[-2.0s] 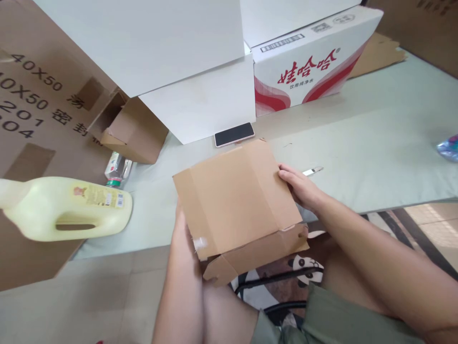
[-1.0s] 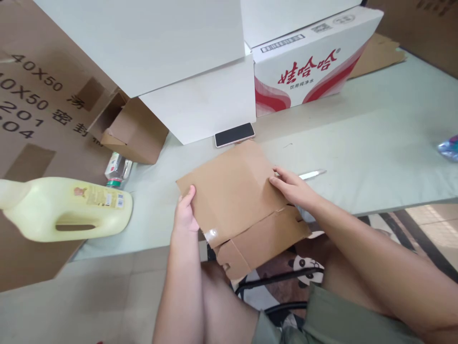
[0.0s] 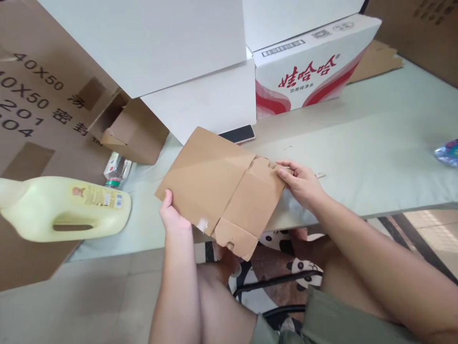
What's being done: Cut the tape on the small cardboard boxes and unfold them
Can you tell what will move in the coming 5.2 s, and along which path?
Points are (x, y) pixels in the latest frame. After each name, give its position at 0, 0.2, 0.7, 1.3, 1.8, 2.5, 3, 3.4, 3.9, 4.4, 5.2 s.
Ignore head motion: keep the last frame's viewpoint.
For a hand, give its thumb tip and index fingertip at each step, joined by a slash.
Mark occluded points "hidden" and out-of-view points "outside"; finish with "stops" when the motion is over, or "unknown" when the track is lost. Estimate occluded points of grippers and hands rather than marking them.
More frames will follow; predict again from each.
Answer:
flattened brown cardboard box: (220, 189) (221, 187) (252, 155) (256, 155) (308, 154) (417, 32) stops
small taped brown cardboard box: (135, 132) (135, 132) (135, 132) (135, 132) (135, 132) (135, 132) (135, 132) (137, 133) (150, 121) (173, 144) (224, 194)
left hand: (168, 189)/(174, 183) (168, 190)/(174, 184) (173, 190)/(182, 187) (170, 191)/(172, 209) (157, 197)/(157, 215) (167, 191)/(168, 208) (162, 193)/(163, 210) (146, 204)/(147, 221) (143, 208)/(146, 223) (118, 219)/(124, 215) (174, 199)/(180, 193)
right hand: (276, 169)/(274, 164) (277, 171)/(275, 164) (286, 163)/(290, 162) (278, 172)/(287, 174) (336, 186)/(349, 190) (372, 124)/(386, 116) (228, 156)/(227, 153) (123, 173)/(106, 153) (141, 147)/(140, 132) unknown

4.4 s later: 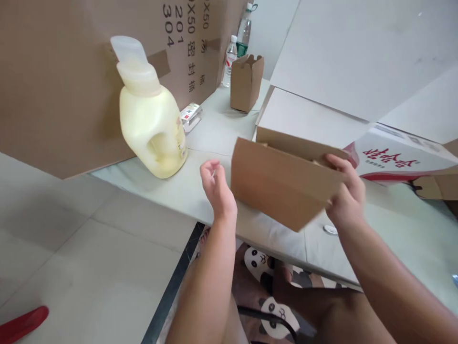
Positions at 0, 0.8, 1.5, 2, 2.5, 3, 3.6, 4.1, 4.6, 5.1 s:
small taped brown cardboard box: (251, 131) (282, 202) (281, 167) (278, 164) (276, 161) (273, 159) (271, 160) (273, 163) (250, 132) (295, 177)
white utility knife: (331, 229) (331, 229) (331, 229) (345, 231) (337, 204) (329, 217) (334, 214) (334, 217) (342, 215) (353, 208)
left hand: (221, 168)/(224, 167) (283, 184)/(286, 182) (291, 185)/(278, 183) unknown

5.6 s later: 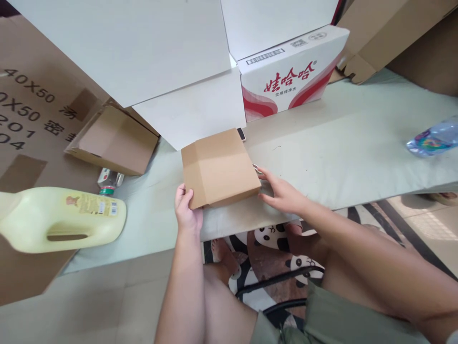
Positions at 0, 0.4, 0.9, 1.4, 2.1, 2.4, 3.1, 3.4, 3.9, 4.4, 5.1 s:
right hand: (260, 194)/(255, 167) (256, 190)/(250, 172) (256, 190)/(249, 173) (256, 190)/(249, 170) (257, 191)/(249, 170) (257, 191)/(249, 171) (257, 191)/(249, 171) (258, 191)/(249, 171) (257, 191)/(248, 175) (256, 189)/(250, 164) (253, 193)/(251, 173)

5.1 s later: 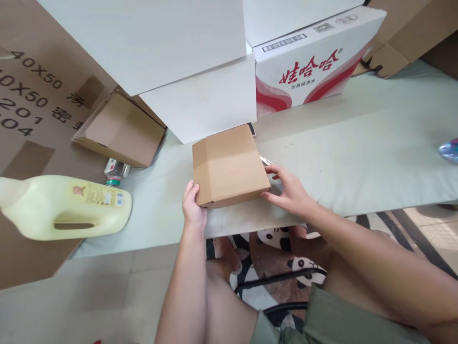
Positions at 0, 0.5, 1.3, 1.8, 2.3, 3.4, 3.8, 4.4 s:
right hand: (263, 193)/(261, 171) (266, 182)/(265, 174) (263, 180)/(263, 169) (264, 179)/(264, 170) (265, 180)/(259, 160) (266, 184)/(258, 163) stops

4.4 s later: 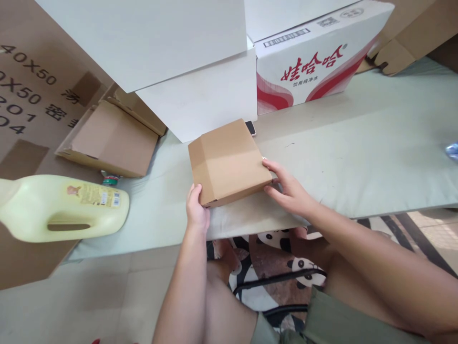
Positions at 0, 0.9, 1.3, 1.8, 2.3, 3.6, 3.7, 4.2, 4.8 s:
right hand: (267, 188)/(258, 162) (267, 188)/(259, 162) (267, 188)/(259, 162) (267, 188)/(260, 163) (267, 188)/(260, 163) (267, 187)/(260, 162) (267, 187)/(259, 162) (267, 190)/(266, 160) (274, 182)/(261, 165)

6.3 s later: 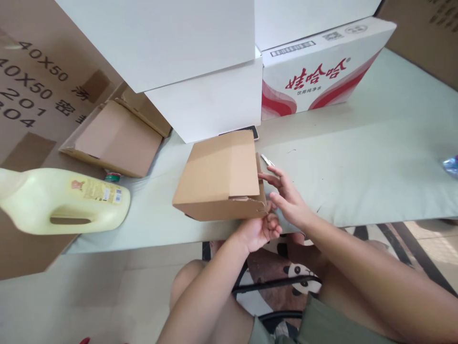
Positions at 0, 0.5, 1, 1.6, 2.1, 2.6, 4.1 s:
small taped brown cardboard box: (220, 178) (231, 184) (242, 175) (235, 168) (221, 190) (264, 205) (264, 176)
white utility knife: (268, 162) (268, 162) (268, 162) (268, 162) (282, 178) (419, 215) (370, 279)
left hand: (275, 203)/(275, 213) (232, 249)/(226, 253) (225, 223)/(208, 191) (199, 197)/(196, 185) (171, 220)/(159, 214) (255, 249)/(231, 248) (267, 221)/(256, 210)
right hand: (268, 192)/(264, 168) (257, 198)/(257, 188) (276, 174)/(274, 177) (268, 185)/(266, 192) (288, 188)/(286, 179) (371, 219)/(373, 198) (322, 240)/(296, 230)

